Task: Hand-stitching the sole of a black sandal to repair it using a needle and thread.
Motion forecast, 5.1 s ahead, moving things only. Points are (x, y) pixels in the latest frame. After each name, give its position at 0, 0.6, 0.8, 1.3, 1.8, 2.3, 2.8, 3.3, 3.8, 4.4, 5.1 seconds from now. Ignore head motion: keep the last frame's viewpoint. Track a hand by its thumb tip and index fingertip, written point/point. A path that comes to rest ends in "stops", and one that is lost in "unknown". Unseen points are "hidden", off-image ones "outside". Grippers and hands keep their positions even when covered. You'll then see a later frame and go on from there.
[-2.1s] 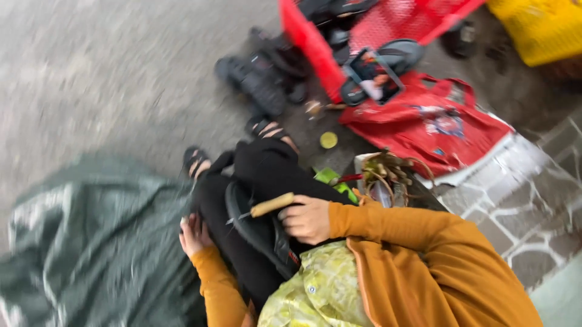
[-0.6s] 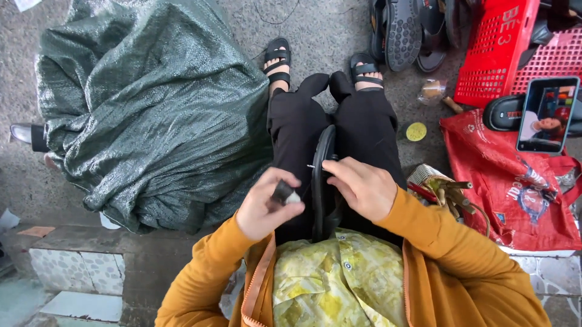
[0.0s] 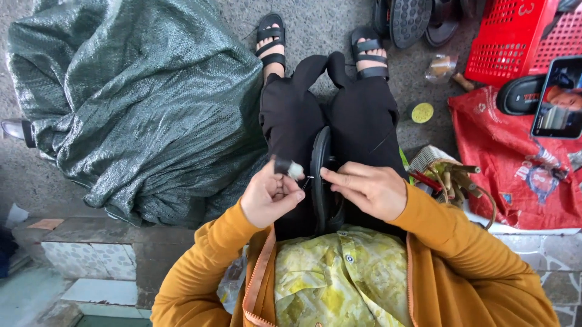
black flip-flop sandal: (325, 182) (323, 173) (323, 172) (323, 179) (318, 170) (321, 170) (319, 168) (321, 172) (323, 166) (326, 175) (328, 175)
wooden-handled stitching awl: (329, 177) (336, 194) (334, 188) (384, 148) (341, 180) (340, 166) (326, 173) (328, 172) (369, 185) (387, 158) (371, 178)
black thread: (377, 147) (382, 149) (384, 150) (358, 162) (298, 147) (326, 148) (352, 148) (376, 148) (368, 156) (357, 167) (366, 150)
left hand: (302, 196)/(297, 170) (318, 194)/(311, 201) (320, 195)/(309, 208) (309, 195)/(283, 167) (284, 111)/(283, 119) (314, 195)/(305, 150) (318, 197)/(309, 156) (299, 185)/(297, 169) (322, 186)/(307, 190) (321, 193)/(311, 198) (317, 207)/(301, 195)
right hand: (335, 186)/(319, 170) (352, 199)/(334, 192) (352, 185)/(339, 181) (418, 154)/(405, 133) (334, 187)/(324, 183) (346, 171)/(318, 160) (330, 179)/(311, 167) (328, 180)/(322, 164) (374, 193)/(343, 190) (445, 142)/(444, 129) (545, 112)/(533, 105)

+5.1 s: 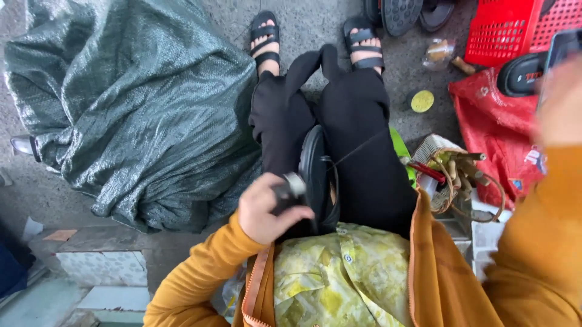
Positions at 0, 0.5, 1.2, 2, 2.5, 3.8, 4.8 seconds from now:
wooden-handled stitching awl: (363, 179) (351, 196) (332, 167) (315, 171) (315, 171) (374, 181) (338, 194)
black thread: (359, 148) (363, 136) (359, 139) (364, 139) (367, 139) (345, 183) (375, 135)
left hand: (310, 210)/(293, 200) (271, 150)/(278, 176) (304, 189)/(297, 149) (309, 196)/(291, 165) (292, 194)/(286, 159) (330, 196)/(306, 198) (308, 203)/(286, 193)
right hand: (549, 97)/(537, 90) (336, 192)/(324, 188) (336, 171)/(307, 162) (323, 180)/(314, 169) (319, 175)/(312, 162) (384, 197)/(380, 190) (340, 199)/(327, 170)

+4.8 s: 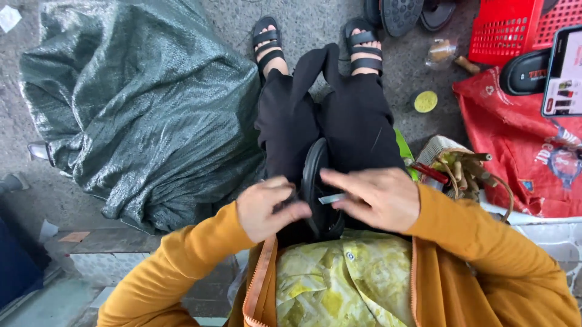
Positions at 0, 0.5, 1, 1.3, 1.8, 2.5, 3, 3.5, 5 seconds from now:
black flip-flop sandal: (320, 189) (319, 192) (311, 178) (321, 158) (315, 167) (303, 167) (285, 180) (290, 169) (301, 165)
wooden-handled stitching awl: (338, 197) (336, 201) (359, 167) (362, 139) (359, 140) (478, 147) (395, 146) (399, 139) (529, 66)
black thread: (376, 138) (286, 164) hidden hidden hidden hidden (370, 116) stops
left hand: (308, 206)/(287, 195) (222, 79)/(249, 107) (295, 176)/(269, 125) (244, 112)/(288, 109) (253, 139)/(288, 115) (302, 187)/(272, 160) (281, 203)/(247, 181) (269, 199)/(240, 170) (292, 194)/(240, 159)
right hand: (341, 202)/(327, 173) (336, 196)/(321, 194) (331, 178)/(334, 131) (339, 142)/(341, 113) (339, 144)/(335, 117) (471, 163)/(475, 139) (411, 147)/(410, 145) (409, 142)/(409, 142) (499, 92)/(511, 78)

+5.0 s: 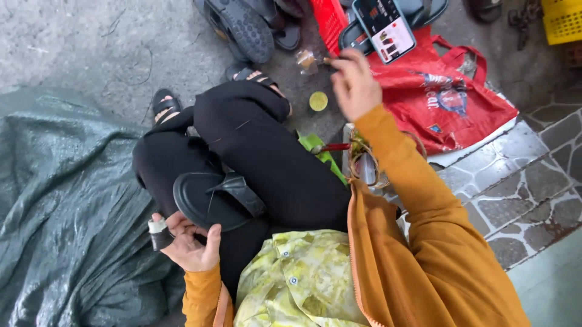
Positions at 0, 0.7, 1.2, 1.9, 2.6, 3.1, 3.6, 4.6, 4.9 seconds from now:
black flip-flop sandal: (217, 200) (215, 198) (217, 193) (209, 195) (220, 198) (205, 204) (208, 200) (231, 191) (231, 195)
wooden-handled stitching awl: (333, 62) (285, 135) (243, 197) (225, 195) (230, 202) (220, 197) (233, 205) (255, 169) (261, 204)
black thread: (232, 132) (232, 132) (232, 132) (232, 132) (225, 136) (220, 139) (215, 199) (241, 154) (223, 153)
left hand: (218, 229)/(156, 215) (213, 226)/(161, 211) (228, 214)/(191, 205) (224, 214)/(186, 196) (238, 223)/(206, 208) (222, 222)/(202, 210) (219, 219)/(220, 236) (227, 219)/(209, 220) (165, 227)/(194, 236)
right hand: (330, 85)/(328, 73) (351, 58)/(358, 55) (256, 197)/(240, 191) (228, 199)/(194, 202) (241, 204)/(215, 200) (229, 204)/(204, 200) (248, 204)/(226, 205) (292, 181)/(271, 157) (250, 205)/(239, 206)

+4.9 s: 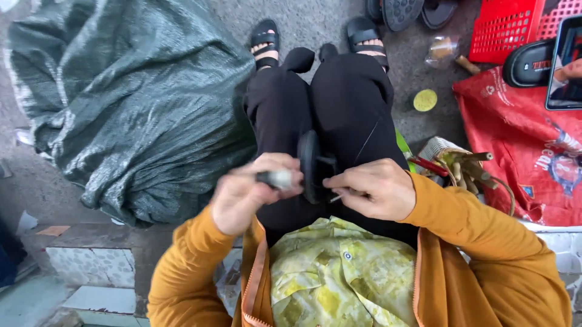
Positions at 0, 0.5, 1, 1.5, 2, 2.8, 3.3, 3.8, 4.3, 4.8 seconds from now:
wooden-handled stitching awl: (346, 194) (335, 173) (329, 173) (303, 179) (337, 174) (332, 182) (329, 187) (332, 168) (307, 170) (313, 171)
black thread: (367, 140) (365, 139) (365, 137) (356, 145) (369, 145) (351, 155) (368, 137) (366, 138) stops
left hand: (262, 183)/(279, 201) (312, 203)/(284, 151) (304, 194)/(281, 149) (300, 204)/(277, 197) (297, 189)/(288, 181) (303, 192)/(266, 194) (242, 175)/(248, 201) (305, 192)/(288, 154) (315, 196)/(287, 153) (289, 192)/(279, 169)
right hand: (334, 189)/(322, 185) (331, 183)/(309, 170) (326, 179)/(293, 170) (312, 179)/(301, 166) (339, 180)/(309, 171) (457, 120)/(453, 102) (323, 183)/(312, 180) (332, 173)/(306, 164) (319, 176)/(312, 168) (317, 178)/(307, 162)

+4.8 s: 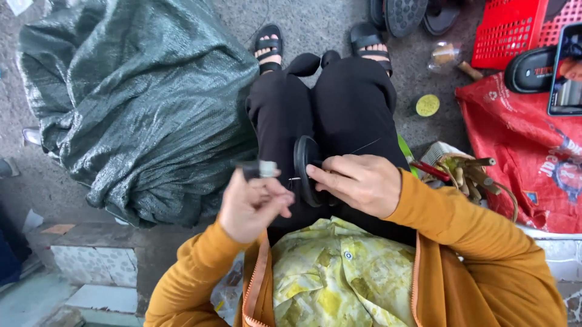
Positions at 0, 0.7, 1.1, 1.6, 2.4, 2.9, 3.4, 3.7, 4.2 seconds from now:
black flip-flop sandal: (308, 171) (308, 171) (308, 171) (315, 163) (320, 170) (312, 175) (311, 164) (316, 170) (320, 169)
wooden-handled stitching awl: (313, 176) (337, 202) (335, 188) (324, 181) (343, 179) (312, 179) (332, 177) (344, 177) (352, 165)
black thread: (366, 146) (361, 146) (358, 145) (364, 145) (374, 145) (357, 151) (337, 163) (325, 170) (356, 126)
left hand: (291, 196)/(280, 173) (311, 200)/(291, 170) (307, 193)/(287, 189) (222, 148)/(229, 177) (316, 193)/(307, 156) (289, 209)/(296, 197) (319, 186)/(297, 184) (318, 196)/(312, 200) (311, 192)/(287, 175)
right hand: (316, 183)/(306, 167) (354, 169)/(339, 147) (357, 187)/(336, 162) (327, 182)/(317, 178) (337, 179)/(313, 168) (316, 186)/(313, 172) (366, 183)/(332, 170) (345, 185)/(336, 177) (391, 167)/(366, 145)

